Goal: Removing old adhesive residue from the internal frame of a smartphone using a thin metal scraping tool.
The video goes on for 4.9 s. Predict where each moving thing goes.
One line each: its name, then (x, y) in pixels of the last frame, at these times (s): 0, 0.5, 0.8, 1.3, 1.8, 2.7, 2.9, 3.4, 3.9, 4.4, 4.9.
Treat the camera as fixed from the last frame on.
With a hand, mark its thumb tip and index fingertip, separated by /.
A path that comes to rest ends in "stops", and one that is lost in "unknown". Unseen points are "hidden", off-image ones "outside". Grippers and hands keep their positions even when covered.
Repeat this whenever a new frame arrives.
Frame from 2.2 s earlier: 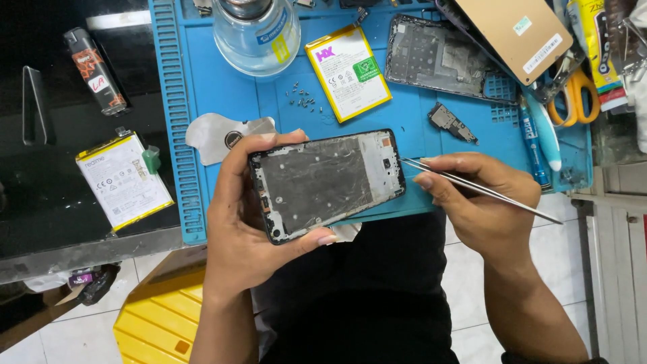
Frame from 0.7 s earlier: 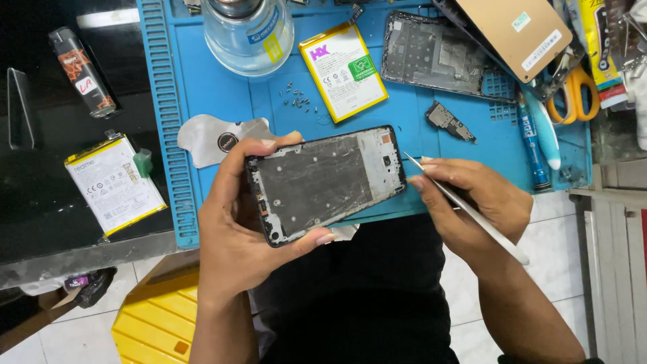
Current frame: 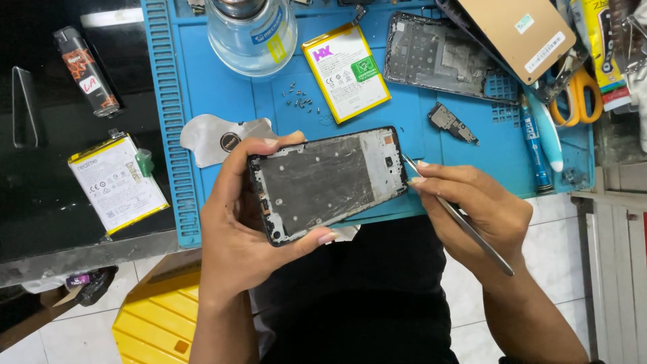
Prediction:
thin metal tweezers: (459, 216) (454, 212) (457, 216) (454, 206) (460, 210) (445, 199) (448, 209) (445, 208) stops
left hand: (333, 236)/(275, 147) (332, 236)/(277, 149) (331, 235)/(277, 149) (334, 234)/(277, 148) (339, 233)/(273, 141) (311, 179)/(269, 150) stops
right hand: (411, 187)/(417, 183) (407, 184)/(412, 178) (410, 184)/(415, 181) (407, 174)/(412, 173) (408, 178)/(415, 176) (403, 165)/(406, 161) (406, 171)/(408, 172) stops

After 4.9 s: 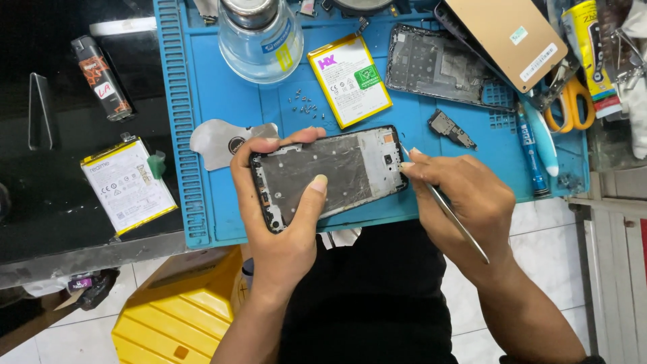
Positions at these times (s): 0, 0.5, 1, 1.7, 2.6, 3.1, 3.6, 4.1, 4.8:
smartphone internal frame: (330, 178) (330, 181) (334, 189) stops
thin metal tweezers: (445, 204) (444, 199) (450, 214) (450, 220) (453, 221) (454, 223) (459, 216) (465, 231) (457, 228)
right hand: (405, 170)/(408, 171) (403, 164)/(408, 168) (406, 177)/(415, 179) (409, 180)/(414, 181) (409, 183)/(414, 181) (410, 190)/(416, 187) (411, 182)/(418, 181) (414, 201)/(424, 197) (412, 194)/(417, 191)

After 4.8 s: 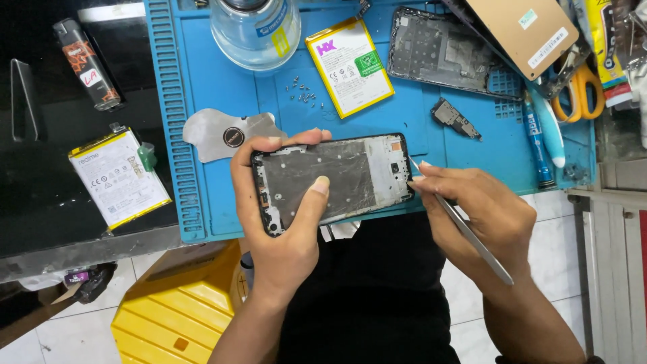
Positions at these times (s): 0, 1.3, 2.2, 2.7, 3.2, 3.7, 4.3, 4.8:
thin metal tweezers: (461, 222) (463, 242) (481, 249) (458, 253) (471, 256) (471, 254) (451, 250) (461, 251)
right hand: (414, 187)/(420, 185) (414, 201)/(421, 199) (423, 220)/(435, 216) (416, 212)/(422, 213) (417, 219)/(426, 216) (418, 217)/(429, 214) (417, 206)/(422, 208) (418, 210)/(425, 211)

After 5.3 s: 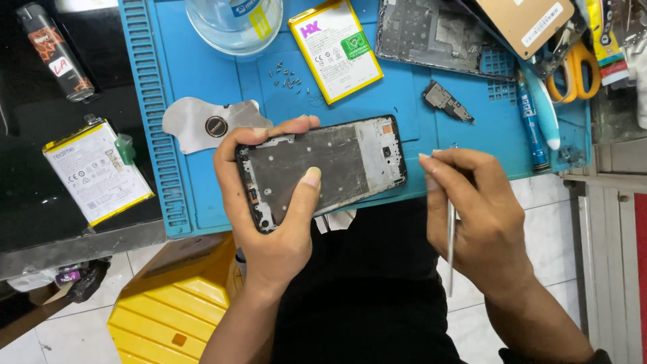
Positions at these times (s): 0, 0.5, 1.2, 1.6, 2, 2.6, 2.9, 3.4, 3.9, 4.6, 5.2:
thin metal tweezers: (451, 222) (421, 213) (482, 200) (441, 206) (460, 195) (454, 187) (550, 189) (473, 178) (465, 187) (468, 182) (471, 181)
left hand: (309, 172)/(266, 142) (308, 174)/(266, 144) (306, 171)/(264, 140) (307, 169)/(262, 140) (306, 170)/(262, 139) (305, 169)/(261, 140) (305, 169)/(261, 137) (303, 167)/(261, 131) stops
right hand: (427, 176)/(426, 156) (409, 171)/(415, 165) (446, 163)/(436, 146) (406, 168)/(414, 169) (422, 148)/(424, 138) (418, 138)/(429, 150) (537, 139)/(467, 141) (416, 148)/(426, 148) (408, 162)/(416, 160) (414, 156)/(416, 155) (413, 157)/(419, 154)

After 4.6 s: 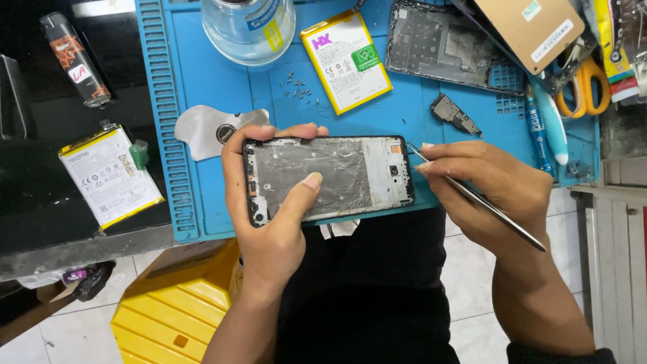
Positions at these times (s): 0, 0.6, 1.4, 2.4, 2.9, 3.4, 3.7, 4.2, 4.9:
thin metal tweezers: (476, 197) (479, 196) (472, 188) (495, 158) (487, 133) (503, 154) (510, 167) (488, 170) (482, 184)
right hand: (423, 169)/(425, 168) (422, 170)/(427, 167) (423, 162)/(418, 162) (432, 144)/(434, 133) (429, 136)/(426, 130) (438, 147)/(442, 140) (433, 146)/(438, 139) (431, 150)/(437, 145) (428, 155)/(434, 150)

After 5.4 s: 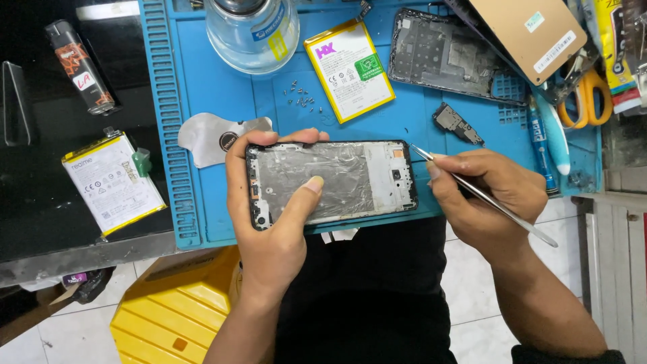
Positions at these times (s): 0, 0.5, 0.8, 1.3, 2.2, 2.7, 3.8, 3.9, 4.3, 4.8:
thin metal tweezers: (483, 195) (480, 195) (478, 192) (482, 197) (471, 196) (477, 197) (501, 173) (494, 178) (489, 177) (482, 177)
right hand: (435, 162)/(441, 160) (435, 157)/(445, 156) (435, 149)/(443, 155) (432, 162)/(440, 161) (423, 161)/(432, 155) (430, 162)/(437, 161) (440, 151)/(450, 146) (437, 153)/(446, 150) (430, 157)/(438, 154) (429, 156)/(437, 153)

